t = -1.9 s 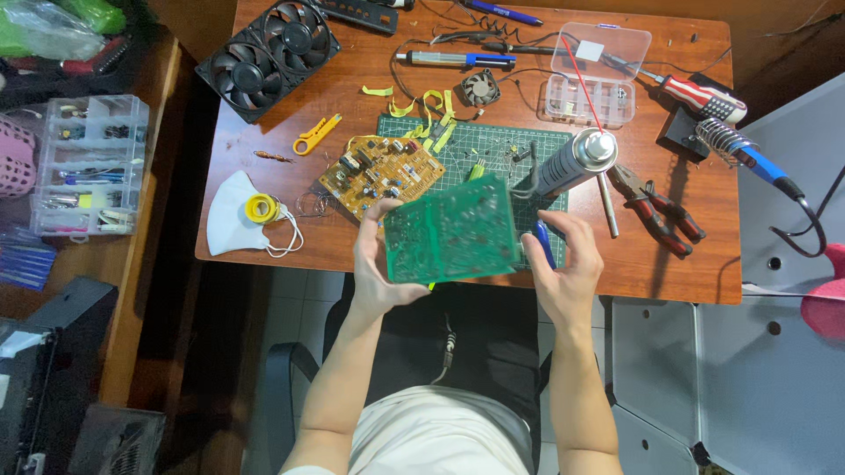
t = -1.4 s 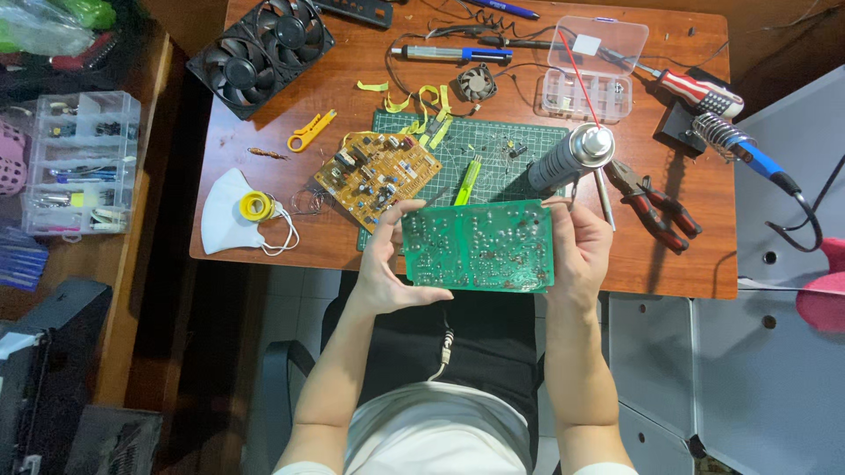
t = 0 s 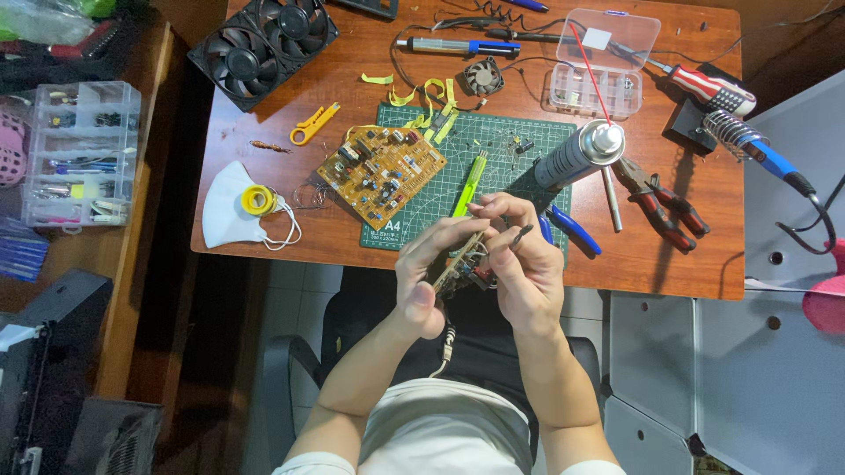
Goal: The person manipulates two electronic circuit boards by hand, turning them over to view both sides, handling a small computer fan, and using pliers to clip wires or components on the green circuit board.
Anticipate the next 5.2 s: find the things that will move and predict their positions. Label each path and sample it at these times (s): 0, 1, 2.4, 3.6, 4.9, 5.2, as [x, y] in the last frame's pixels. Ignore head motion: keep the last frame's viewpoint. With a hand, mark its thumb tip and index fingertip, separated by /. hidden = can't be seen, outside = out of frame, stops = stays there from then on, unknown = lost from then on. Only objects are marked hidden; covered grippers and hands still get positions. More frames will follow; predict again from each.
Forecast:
green and cream circuit board with grey cord: [462, 263] [458, 282] [419, 224] [445, 245] stops
blue-handled cutting pliers: [557, 218] [557, 218] [557, 227] [510, 217] [508, 221] [505, 225]
left hand: [414, 297]/[486, 228] [398, 309]/[486, 247] [369, 191]/[428, 165] [424, 183]/[481, 203] [442, 186]/[474, 205] [437, 184]/[467, 198]
right hand: [503, 250]/[483, 268] [502, 268]/[490, 296] [535, 254]/[569, 246] [515, 223]/[524, 227] [501, 234]/[521, 249] [496, 237]/[500, 258]

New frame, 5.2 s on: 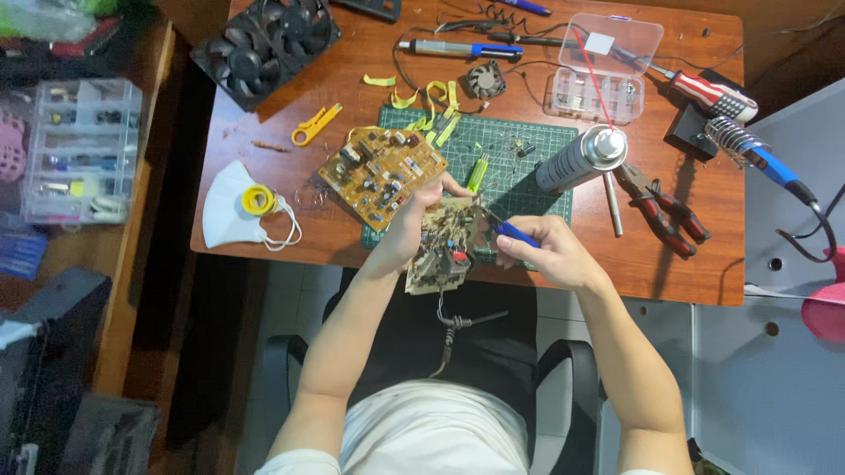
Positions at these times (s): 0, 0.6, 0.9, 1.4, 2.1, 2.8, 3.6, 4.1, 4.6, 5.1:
green and cream circuit board with grey cord: [444, 245] [447, 257] [429, 241] [448, 248] [451, 239] [451, 243] [434, 232] [431, 232] [416, 221] [427, 212]
blue-handled cutting pliers: [507, 228] [515, 215] [527, 218] [515, 226] [509, 221] [502, 221] [518, 201] [508, 146] [480, 151] [481, 164]
left hand: [439, 185]/[469, 200] [439, 189]/[466, 208] [417, 172]/[451, 190] [432, 189]/[472, 202] [438, 185]/[477, 191] [446, 179]/[480, 193] [422, 166]/[462, 182] [402, 171]/[444, 176] [381, 162]/[426, 162] [397, 134]/[464, 140]
right hand: [497, 239]/[501, 260] [502, 234]/[496, 244] [530, 231]/[518, 253] [506, 244]/[519, 243] [501, 232]/[513, 234] [502, 227]/[513, 233] [505, 211]/[499, 228] [492, 152]/[501, 185] [478, 158]/[472, 179] [490, 185]/[479, 191]

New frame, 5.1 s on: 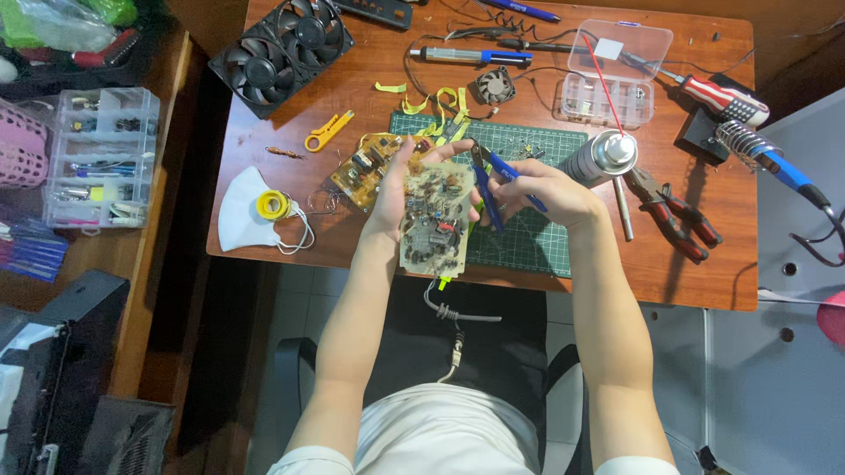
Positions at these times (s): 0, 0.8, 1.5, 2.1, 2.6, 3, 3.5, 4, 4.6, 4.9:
green and cream circuit board with grey cord: [437, 218] [401, 188] [425, 204] [417, 230] [445, 236] [444, 234] [428, 232] [405, 212] [388, 190] [371, 176]
blue-handled cutting pliers: [490, 170] [548, 211] [546, 197] [548, 264] [514, 240] [510, 235] [503, 244] [469, 244] [464, 245] [484, 261]
left hand: [408, 143]/[473, 147] [308, 161]/[357, 125] [391, 231]/[399, 149] [470, 268]/[427, 190] [504, 267]/[466, 202] [498, 263]/[470, 195] [485, 250]/[473, 193] [382, 244]/[421, 176] [346, 196]/[394, 156] [323, 171]/[384, 131]
right hand: [499, 191]/[487, 197] [527, 234]/[520, 228] [529, 221]/[519, 227] [533, 270]/[533, 273] [515, 260]/[524, 258] [513, 254]/[523, 251] [504, 259]/[509, 274] [464, 261]/[467, 278] [454, 255]/[440, 256] [471, 279]/[459, 286]

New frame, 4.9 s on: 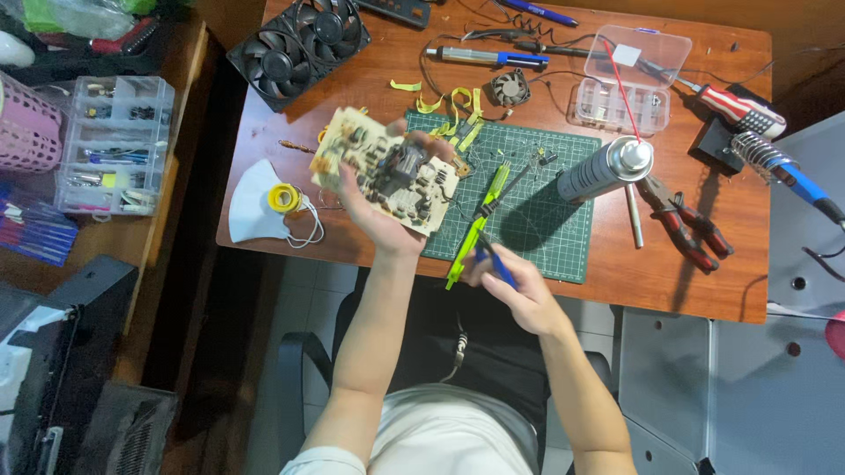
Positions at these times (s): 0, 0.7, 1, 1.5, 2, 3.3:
green and cream circuit board with grey cord: [387, 172] [449, 183] [465, 190] [462, 187] [471, 190] [446, 181]
left hand: [339, 165]/[402, 128] [406, 129]/[492, 138] [429, 135]/[504, 152] [426, 141]/[494, 147] [439, 148]/[491, 148] [414, 159]/[466, 132]
right hand: [481, 279]/[468, 285] [516, 269]/[523, 267] [516, 262]/[524, 262] [513, 267]/[521, 269] [502, 268]/[518, 272] [493, 260]/[507, 272]

